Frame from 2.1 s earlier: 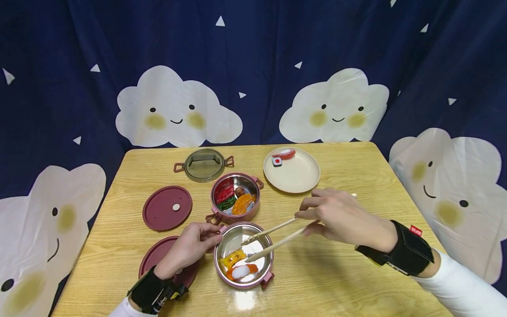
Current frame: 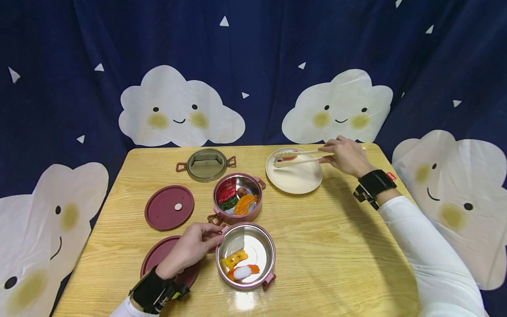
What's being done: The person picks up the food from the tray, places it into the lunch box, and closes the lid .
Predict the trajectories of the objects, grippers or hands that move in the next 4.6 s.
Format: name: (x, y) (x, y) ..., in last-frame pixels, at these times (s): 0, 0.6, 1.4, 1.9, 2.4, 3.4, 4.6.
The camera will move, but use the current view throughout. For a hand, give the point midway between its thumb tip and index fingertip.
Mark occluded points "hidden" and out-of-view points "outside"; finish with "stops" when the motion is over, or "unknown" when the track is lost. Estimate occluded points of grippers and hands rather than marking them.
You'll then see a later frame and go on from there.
cream plastic tongs: (314, 156) (315, 156) (319, 160) (320, 160) (326, 162) (320, 180) (292, 220)
toy maki roll with red center: (279, 162) (279, 162) (282, 165) (282, 166) (284, 168) (271, 193) (252, 242)
right hand: (321, 156) (322, 157) (325, 161) (327, 161) (334, 163) (333, 181) (304, 218)

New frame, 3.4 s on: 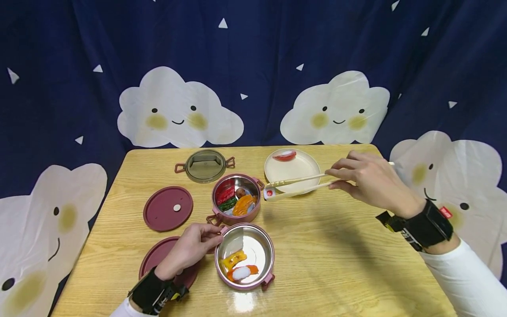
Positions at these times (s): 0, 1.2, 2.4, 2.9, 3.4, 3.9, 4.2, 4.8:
cream plastic tongs: (318, 180) (290, 220) (280, 224) (280, 225) (287, 218) (306, 192) (315, 174) (321, 156)
toy maki roll with red center: (269, 193) (250, 242) (249, 246) stops
right hand: (330, 181) (303, 218) (290, 224) (290, 223) (297, 213) (313, 190) (321, 175) (328, 156)

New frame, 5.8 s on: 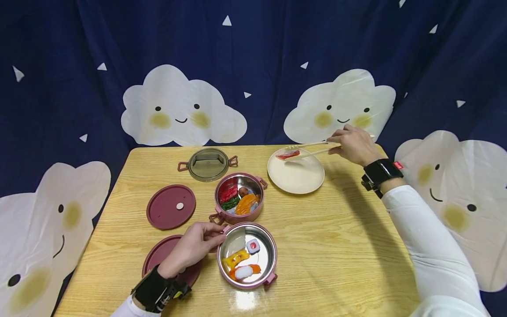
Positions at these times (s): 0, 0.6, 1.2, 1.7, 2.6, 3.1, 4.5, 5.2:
cream plastic tongs: (323, 147) (324, 149) (327, 152) (333, 155) (328, 184) (316, 211) (293, 233) (299, 230)
red and white toy nigiri: (288, 153) (290, 154) (290, 159) (291, 162) (275, 193) (262, 227) (256, 255) (256, 258)
right hand: (330, 148) (331, 149) (334, 152) (340, 156) (337, 182) (323, 209) (304, 231) (308, 229)

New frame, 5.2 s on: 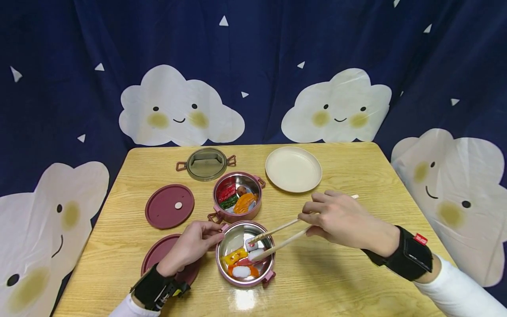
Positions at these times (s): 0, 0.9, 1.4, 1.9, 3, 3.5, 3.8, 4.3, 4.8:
cream plastic tongs: (296, 228) (327, 192) (336, 189) (341, 189) (342, 191) stops
left hand: (227, 233) (227, 232) (227, 232) (227, 233) (227, 232) (227, 232) (228, 232) (215, 227) (173, 229)
right hand: (305, 226) (337, 194) (345, 193) (352, 193) (353, 199) (350, 195) (337, 194) (303, 210) (276, 231)

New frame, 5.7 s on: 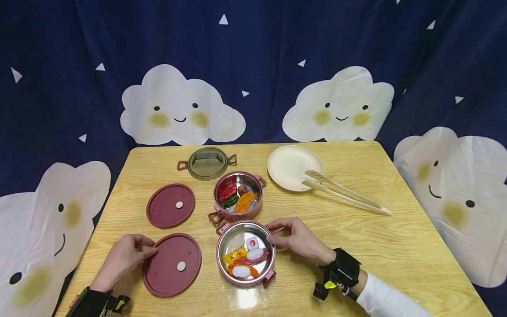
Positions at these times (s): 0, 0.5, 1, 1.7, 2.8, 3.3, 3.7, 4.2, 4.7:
round maroon lunch box lid: (172, 264) (173, 264) (175, 261) (193, 245) (240, 249) (245, 251) stops
left hand: (158, 248) (157, 248) (158, 242) (179, 224) (225, 225) (231, 225) (232, 226) (232, 229) (236, 236)
right hand: (268, 234) (268, 234) (268, 235) (268, 235) (269, 234) (268, 232) (268, 233) (268, 234) (259, 240)

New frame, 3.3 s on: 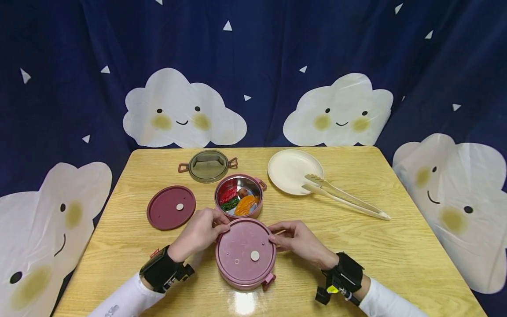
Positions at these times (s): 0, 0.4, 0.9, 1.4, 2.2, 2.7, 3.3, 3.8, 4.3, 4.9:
left hand: (232, 227) (232, 229) (232, 231) (236, 238) (237, 252) (238, 252) (238, 252) (234, 252) stops
right hand: (269, 234) (268, 236) (268, 237) (260, 242) (253, 253) (254, 254) (254, 254) (262, 253) stops

